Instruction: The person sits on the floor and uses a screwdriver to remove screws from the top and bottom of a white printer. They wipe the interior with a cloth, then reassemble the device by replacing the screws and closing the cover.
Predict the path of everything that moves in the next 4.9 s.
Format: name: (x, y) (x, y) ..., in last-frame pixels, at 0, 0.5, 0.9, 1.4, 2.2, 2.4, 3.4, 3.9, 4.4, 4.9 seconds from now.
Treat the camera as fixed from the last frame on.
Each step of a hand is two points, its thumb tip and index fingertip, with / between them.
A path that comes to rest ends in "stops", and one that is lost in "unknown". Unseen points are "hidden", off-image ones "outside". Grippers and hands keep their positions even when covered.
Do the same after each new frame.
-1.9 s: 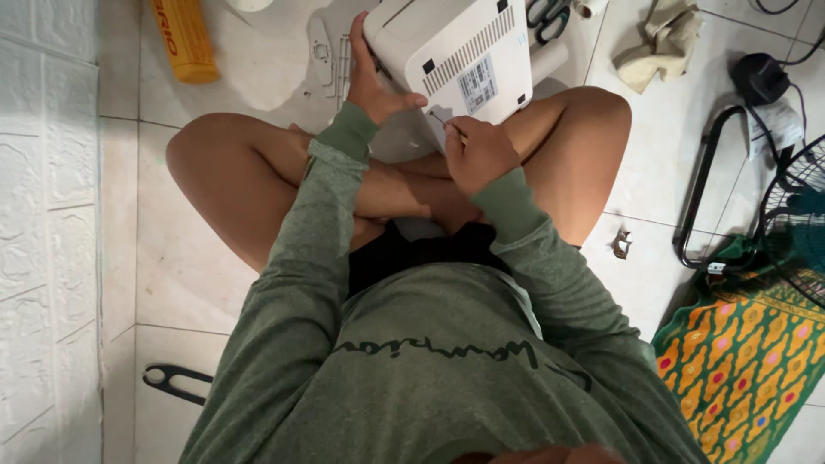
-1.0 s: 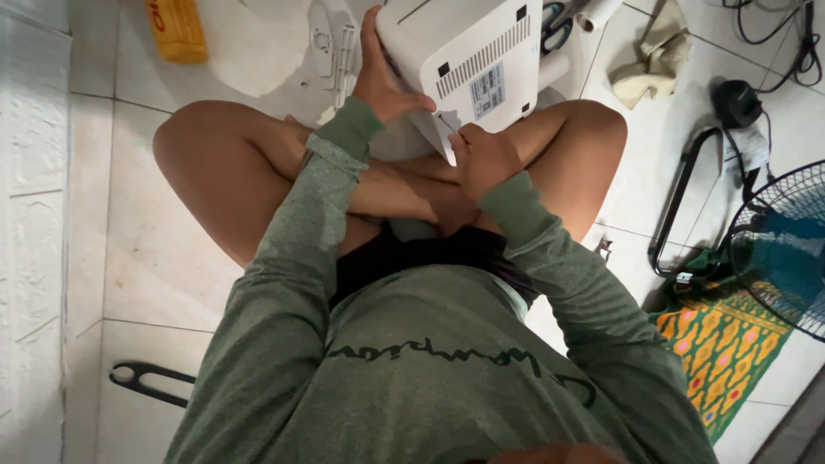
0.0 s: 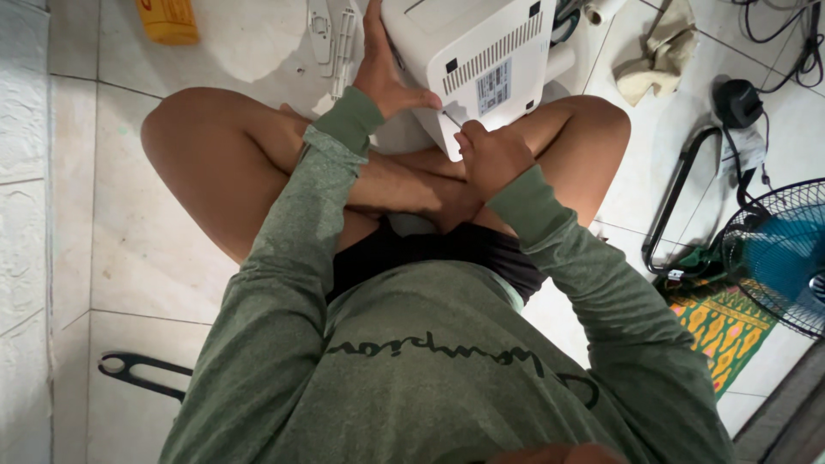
right hand: (457, 138)/(466, 139) (463, 148)/(471, 133) (454, 124)/(458, 134) (458, 136)/(461, 138) (463, 145)/(474, 138) (468, 147)/(475, 132) (469, 131)/(458, 133) (461, 132)/(458, 136) (459, 143)/(466, 145) (472, 153)/(472, 131)

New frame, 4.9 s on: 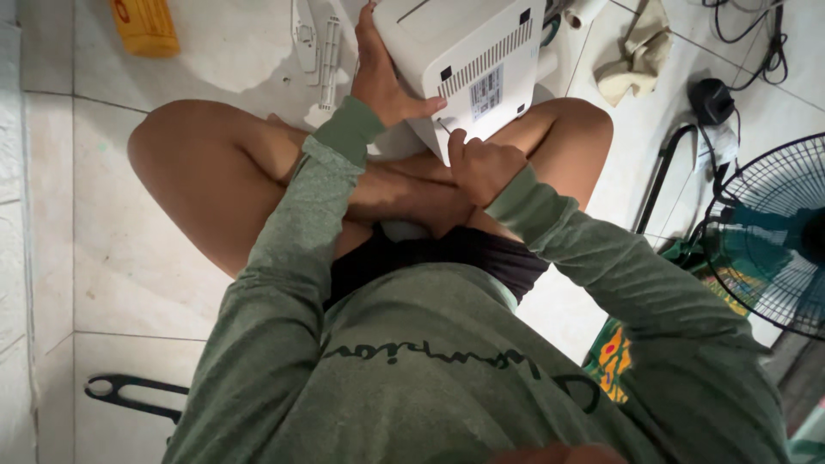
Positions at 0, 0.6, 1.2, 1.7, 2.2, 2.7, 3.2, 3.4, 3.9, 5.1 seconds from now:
white printer: (458, 57) (455, 54) (459, 62) (457, 61) (439, 60) (439, 66) (445, 67) (445, 65) (444, 58) (446, 52)
small screwdriver: (455, 137) (465, 131) (459, 141) (462, 146) (484, 161) (468, 145) (447, 134) stops
left hand: (441, 102)/(372, 0) (434, 99)/(367, 7) (437, 103)/(374, 6) (429, 99)/(373, 3) (390, 79)/(354, 2) (390, 84)/(357, 9) (398, 87)/(366, 11) (398, 85)/(364, 10) (403, 86)/(355, 8) (421, 89)/(357, 6)
right hand: (466, 156)/(465, 134) (465, 138)/(460, 128) (456, 154)/(464, 145) (462, 155)/(473, 146) (484, 172)/(491, 149) (467, 154)/(472, 136) (443, 134)/(450, 145) (447, 125)/(453, 141) (441, 133)/(453, 136) (446, 134)/(463, 138)

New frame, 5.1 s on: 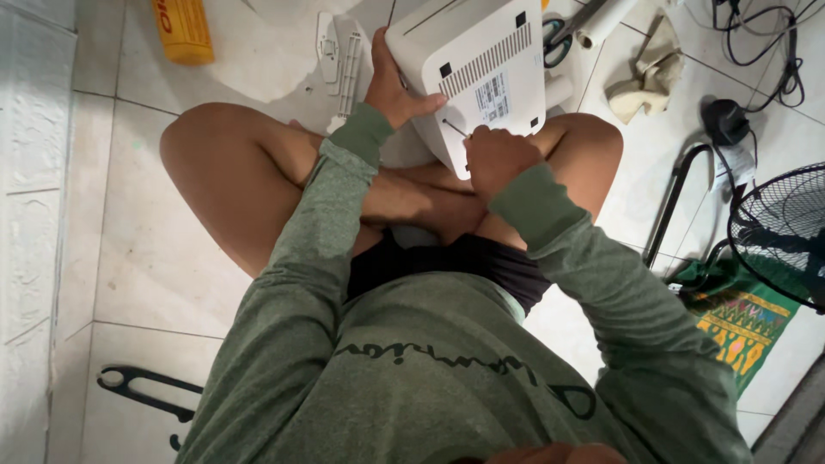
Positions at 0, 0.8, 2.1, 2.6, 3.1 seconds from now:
right hand: (464, 142)/(481, 147) (468, 160)/(460, 127) (461, 143)/(469, 111) (457, 149)/(464, 115) (457, 150)/(462, 120)

